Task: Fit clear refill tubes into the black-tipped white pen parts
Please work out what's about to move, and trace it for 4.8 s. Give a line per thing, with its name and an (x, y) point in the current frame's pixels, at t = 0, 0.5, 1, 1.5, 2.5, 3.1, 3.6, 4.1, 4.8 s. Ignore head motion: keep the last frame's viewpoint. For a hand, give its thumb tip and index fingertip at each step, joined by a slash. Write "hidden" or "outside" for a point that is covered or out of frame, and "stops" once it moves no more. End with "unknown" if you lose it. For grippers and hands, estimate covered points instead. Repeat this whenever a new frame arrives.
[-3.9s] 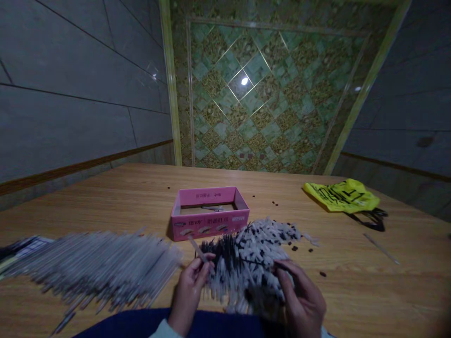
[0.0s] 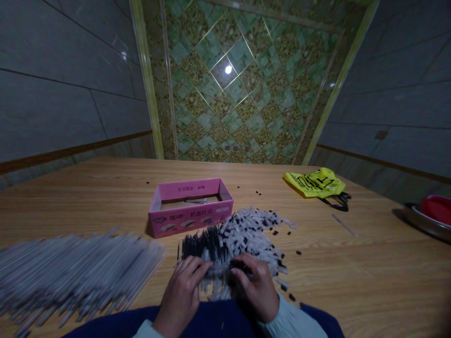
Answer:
translucent pen barrel: (209, 268) (209, 269) (210, 269) (209, 268) (191, 253) (189, 262) (190, 264) (195, 269) (194, 272)
small translucent pen cap: hidden hidden hidden hidden hidden (229, 271) (228, 270) (222, 275) (220, 277)
left hand: (192, 282)/(214, 266) (193, 285)/(215, 268) (193, 284)/(215, 269) (194, 284)/(216, 270) (196, 259)/(194, 249) (201, 261)/(191, 258) (202, 262)/(191, 260) (205, 266)/(197, 268) (209, 270)/(199, 271)
right hand: (236, 270)/(231, 267) (234, 267)/(232, 270) (234, 267)/(237, 279) (231, 271)/(233, 272) (230, 287)/(222, 284) (230, 273)/(231, 270) (224, 278)/(229, 275) (226, 280)/(223, 275) (224, 281)/(227, 280)

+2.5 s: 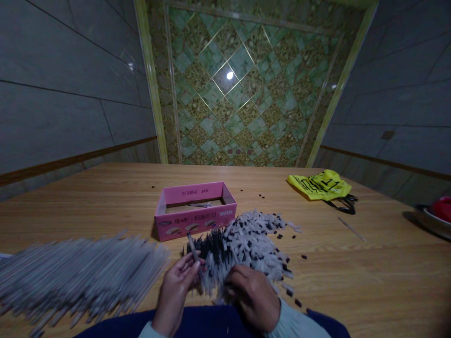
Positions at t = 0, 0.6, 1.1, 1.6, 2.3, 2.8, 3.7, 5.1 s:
translucent pen barrel: (196, 256) (194, 265) (195, 266) (200, 271) (200, 274) (199, 278) (199, 275) (202, 269)
small translucent pen cap: hidden (234, 274) (232, 273) (226, 278) (225, 280) (225, 282) (225, 281) (227, 274)
left hand: (200, 262)/(198, 252) (206, 264)/(196, 261) (207, 265)/(196, 263) (210, 269)/(202, 271) (213, 272)/(203, 274) (213, 277)/(204, 278) (214, 276)/(203, 275) (205, 265)/(201, 264)
right hand: (234, 291)/(227, 287) (234, 276)/(236, 273) (228, 281)/(233, 278) (230, 283)/(228, 278) (229, 284)/(232, 283) (231, 283)/(234, 285) (230, 283)/(232, 282) (231, 276)/(233, 275)

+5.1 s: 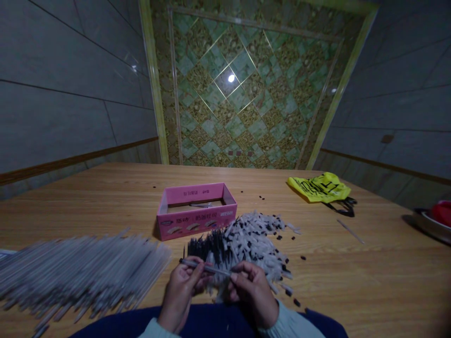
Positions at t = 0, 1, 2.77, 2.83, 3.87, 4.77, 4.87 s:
translucent pen barrel: (203, 268) (204, 269) (219, 235) (217, 223) (198, 206) hidden hidden
translucent pen barrel: hidden hidden hidden hidden (171, 256) (190, 258) (188, 259)
left hand: (206, 264)/(201, 262) (205, 262)/(199, 267) (187, 254)/(186, 254) (182, 255)/(183, 253) (178, 256)/(182, 246) (192, 262)/(192, 255) (191, 261)/(191, 255)
right hand: (231, 275)/(233, 274) (232, 275)/(230, 271) (243, 238)/(241, 238) (238, 223)/(236, 222) (233, 259)/(227, 255) (247, 260)/(242, 255) (251, 264)/(245, 259)

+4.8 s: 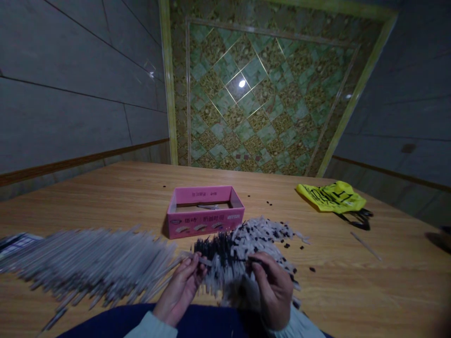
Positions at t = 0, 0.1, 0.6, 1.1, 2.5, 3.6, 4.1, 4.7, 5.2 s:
translucent pen barrel: (197, 258) (195, 259) (196, 261) (184, 258) (197, 261) (198, 264) stops
thin black pen refill: (235, 260) (232, 265) (225, 264) hidden hidden hidden hidden hidden hidden
left hand: (199, 262)/(199, 256) (198, 262)/(198, 255) (203, 264)/(200, 261) (190, 257)/(193, 253) (202, 261)/(200, 261) (208, 261)/(204, 265) stops
right hand: (255, 266)/(250, 260) (259, 270)/(253, 264) (248, 269)/(241, 261) (240, 271)/(238, 268) (233, 269)/(233, 271) (233, 270)/(235, 270) (228, 269)/(237, 278) (233, 266)/(233, 272) (231, 268)/(230, 266)

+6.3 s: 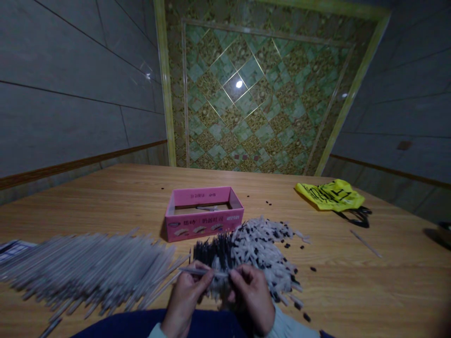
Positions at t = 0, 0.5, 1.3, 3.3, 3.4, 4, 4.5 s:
translucent pen barrel: (202, 272) (201, 271) (198, 268) (195, 268) stops
left hand: (214, 271)/(210, 276) (213, 269)/(209, 274) (208, 265)/(206, 269) (206, 264)/(205, 269) stops
right hand: (230, 269)/(230, 286) (229, 272)/(230, 282) (221, 271)/(230, 280) (225, 225)/(220, 225) (224, 223)/(218, 220) (240, 248)/(234, 240) (254, 266)/(253, 268)

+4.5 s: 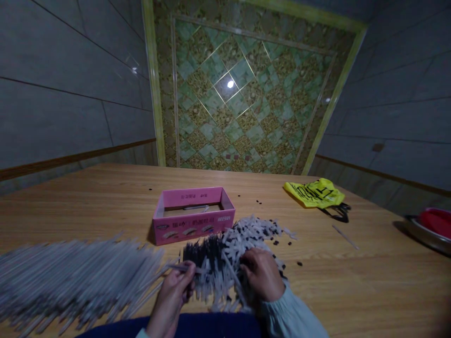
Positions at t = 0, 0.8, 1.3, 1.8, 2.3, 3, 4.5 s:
translucent pen barrel: (185, 269) (187, 266) (203, 267) (212, 277) (209, 281) (211, 285) (196, 204)
small translucent pen cap: hidden hidden hidden (232, 263) (228, 271) (228, 278) (212, 202)
left hand: (197, 264)/(194, 268) (195, 265)/(195, 261) (203, 272)/(206, 262) (211, 281)/(215, 271) (211, 281)/(213, 281) (207, 288)/(213, 283) (192, 268)/(196, 256)
right hand: (245, 265)/(244, 266) (242, 270)/(242, 274) (241, 255)/(238, 252) (237, 262)/(232, 256) (231, 273)/(229, 267) (231, 283)/(230, 276) (213, 199)/(211, 196)

